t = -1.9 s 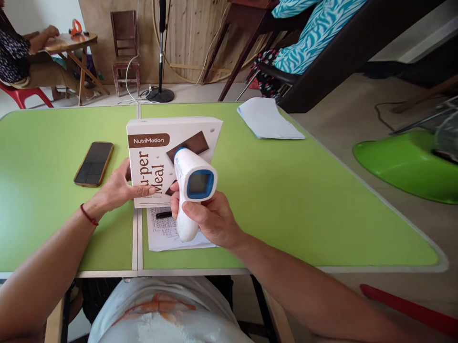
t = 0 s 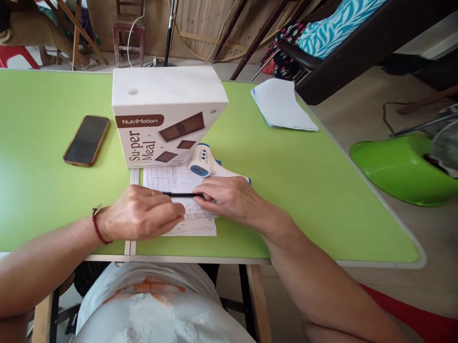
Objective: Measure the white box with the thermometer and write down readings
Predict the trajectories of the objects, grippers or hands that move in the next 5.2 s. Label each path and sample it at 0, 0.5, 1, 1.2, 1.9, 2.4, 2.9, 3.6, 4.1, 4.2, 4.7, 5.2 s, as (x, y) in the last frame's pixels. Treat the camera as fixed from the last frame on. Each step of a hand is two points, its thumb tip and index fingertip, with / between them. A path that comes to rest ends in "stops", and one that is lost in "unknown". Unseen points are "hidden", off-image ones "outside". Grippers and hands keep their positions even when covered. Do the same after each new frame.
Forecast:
black pen: (184, 195) (233, 188) (226, 190) (224, 191) (224, 191) (225, 191) (226, 190) (229, 188) (226, 189) (227, 189) (227, 189) (239, 192)
left hand: (179, 212)/(179, 216) (166, 204)/(170, 208) (166, 205)/(162, 213) (166, 207)/(163, 213) (169, 208)/(165, 211) stops
right hand: (194, 195)/(196, 200) (189, 188)/(192, 184) (186, 189)/(193, 192) (184, 189)/(192, 193) (187, 189)/(192, 193) (188, 190)/(193, 194) (188, 189)/(195, 192) (190, 187)/(197, 191) (188, 188)/(195, 191) (189, 188)/(195, 191) (189, 189)/(195, 192) (200, 185)/(198, 186)

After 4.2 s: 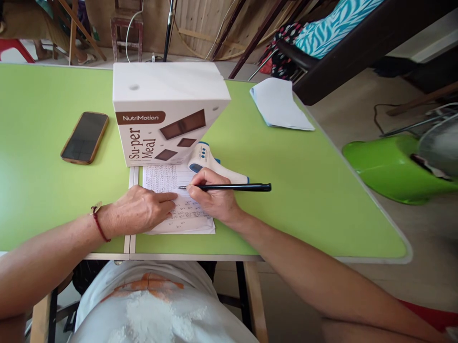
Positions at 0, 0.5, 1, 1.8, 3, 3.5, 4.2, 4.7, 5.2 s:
white NutriMotion Super Meal box: (167, 117) (167, 117) (167, 117) (167, 117) hidden (170, 132) (172, 138) stops
white and blue infrared thermometer: (213, 165) (213, 165) (213, 165) (210, 165) (256, 142) (206, 162) (200, 164) stops
black pen: (226, 188) (226, 188) (239, 190) (184, 200) stops
left hand: (170, 207)/(165, 208) (169, 207)/(165, 208) (169, 207)/(165, 208) (158, 194)/(149, 199) unknown
right hand: (188, 187)/(194, 190) (188, 187)/(194, 191) (199, 183)/(197, 185) (205, 173)/(208, 165) (220, 167)/(229, 161) (182, 184)/(185, 176) (181, 184)/(181, 185) (180, 185)/(177, 183) (179, 187)/(177, 182)

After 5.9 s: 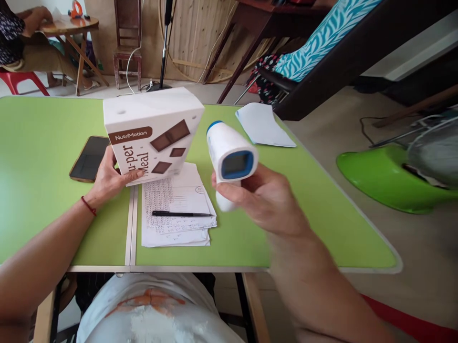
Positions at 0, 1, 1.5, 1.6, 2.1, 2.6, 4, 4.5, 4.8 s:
white and blue infrared thermometer: (230, 162) (205, 181) stops
black pen: (182, 214) (182, 214) (246, 191) (236, 205) (221, 210) stops
left hand: (145, 174)/(129, 151) (133, 163)/(112, 136) (175, 226)/(177, 225) (172, 225)/(175, 227) (165, 223)/(165, 227) (166, 222)/(165, 228) stops
right hand: (209, 185)/(210, 175) (208, 190)/(202, 178) (202, 195)/(209, 197) (202, 197)/(207, 198) (184, 206)/(188, 209) (180, 207)/(185, 211) stops

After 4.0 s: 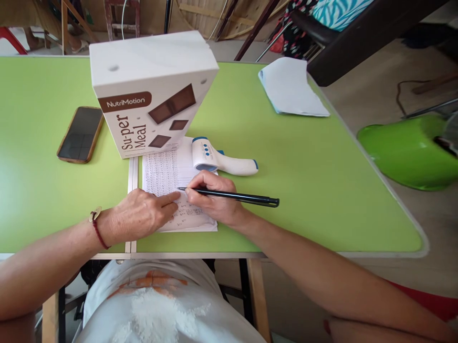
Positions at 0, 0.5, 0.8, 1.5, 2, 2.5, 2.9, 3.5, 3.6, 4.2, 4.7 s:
white NutriMotion Super Meal box: (152, 98) (152, 98) (152, 98) (152, 98) (152, 98) (152, 98) (152, 98) (149, 103) (148, 103) (154, 107) (175, 130)
white and blue infrared thermometer: (219, 160) (219, 160) (219, 160) (219, 160) (219, 160) (219, 160) (219, 160) (219, 160) (216, 159) (235, 137) (241, 158)
black pen: (230, 195) (231, 194) (231, 195) (231, 195) (233, 194) (240, 195) (205, 210) (188, 197) stops
left hand: (170, 207)/(165, 210) (173, 208)/(166, 210) (171, 207)/(165, 209) (170, 207)/(164, 209) (170, 207)/(164, 209) (171, 208)/(165, 208) (169, 193)/(154, 200) unknown
right hand: (186, 190)/(191, 195) (188, 190)/(192, 194) (188, 190)/(191, 196) (189, 189)/(192, 194) (190, 189)/(194, 193) (193, 187)/(198, 192) (206, 186)/(198, 189) (210, 177)/(202, 176) (214, 169)/(209, 160) (215, 164)/(225, 142) (200, 183)/(201, 177)

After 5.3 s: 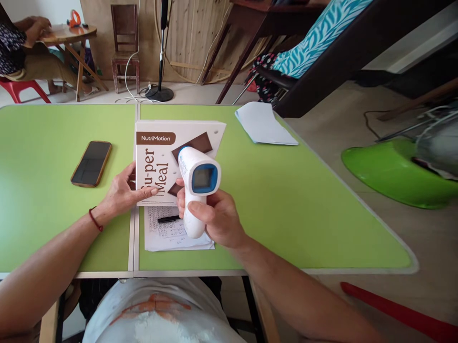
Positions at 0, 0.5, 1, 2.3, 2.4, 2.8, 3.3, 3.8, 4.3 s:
white NutriMotion Super Meal box: (173, 162) (172, 162) (172, 162) (156, 143) (154, 143) stops
white and blue infrared thermometer: (198, 186) (196, 188) (195, 188) (228, 166) (216, 171) (202, 179) (205, 181) stops
black pen: (175, 218) (175, 218) (175, 218) (175, 218) (175, 218) (175, 218) (175, 218) (215, 187) (227, 191)
left hand: (162, 192)/(151, 172) (163, 193)/(151, 173) (163, 193)/(151, 172) (148, 177)/(132, 153) (146, 175)/(129, 151) (142, 171)/(126, 147) (140, 172)/(113, 142) (177, 251)/(178, 222) (178, 239)/(178, 215)
right hand: (180, 202)/(183, 203) (180, 202)/(180, 204) (180, 203)/(181, 204) (214, 190)/(213, 174) (210, 187)/(211, 168) (199, 187)/(200, 175) (202, 195)/(199, 193) (211, 200)/(209, 202) (196, 196)/(195, 192)

